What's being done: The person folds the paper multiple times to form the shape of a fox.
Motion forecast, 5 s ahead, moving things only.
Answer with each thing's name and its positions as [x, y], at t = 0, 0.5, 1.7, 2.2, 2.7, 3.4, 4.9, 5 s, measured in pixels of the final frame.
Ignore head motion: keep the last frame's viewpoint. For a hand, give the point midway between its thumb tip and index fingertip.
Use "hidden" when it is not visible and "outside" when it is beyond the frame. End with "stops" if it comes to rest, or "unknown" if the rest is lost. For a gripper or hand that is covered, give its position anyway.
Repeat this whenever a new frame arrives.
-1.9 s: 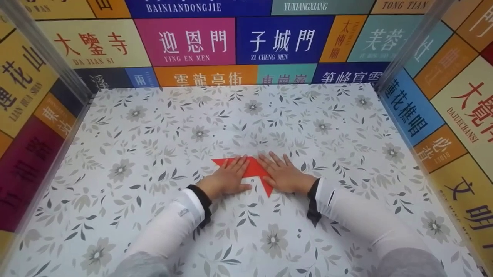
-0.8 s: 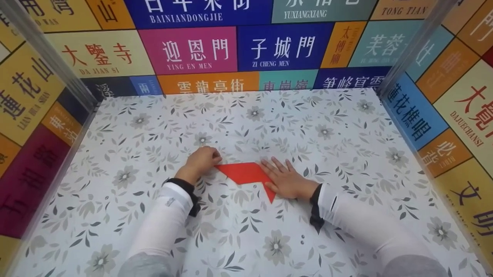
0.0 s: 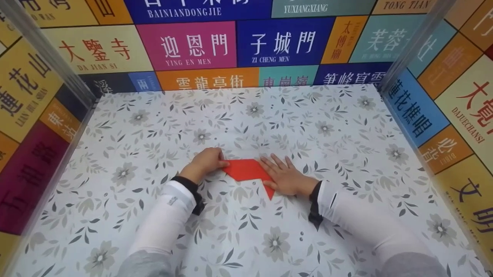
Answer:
red origami paper: [250, 170] [251, 170] [258, 172] [260, 173] stops
left hand: [231, 160] [233, 159] [257, 168] [261, 170] [262, 174] [264, 180] stops

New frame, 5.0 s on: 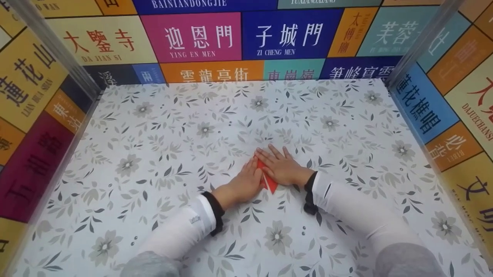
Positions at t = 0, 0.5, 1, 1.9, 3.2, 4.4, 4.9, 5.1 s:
left hand: [266, 175] [266, 174] [263, 175] [257, 188] [251, 197] [257, 159] stops

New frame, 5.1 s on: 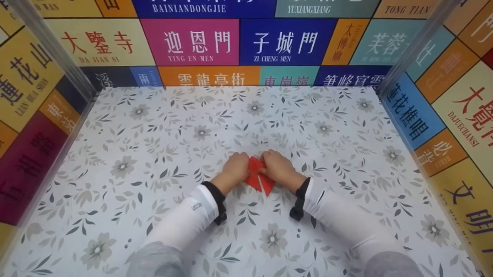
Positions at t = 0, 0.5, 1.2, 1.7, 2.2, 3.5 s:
red origami paper: [257, 175] [258, 174] [261, 148] [260, 139] [260, 156] hidden
left hand: [252, 164] [253, 161] [256, 138] [256, 137] [256, 157] unknown
right hand: [266, 163] [266, 164] [272, 135] [273, 136] [271, 157] unknown

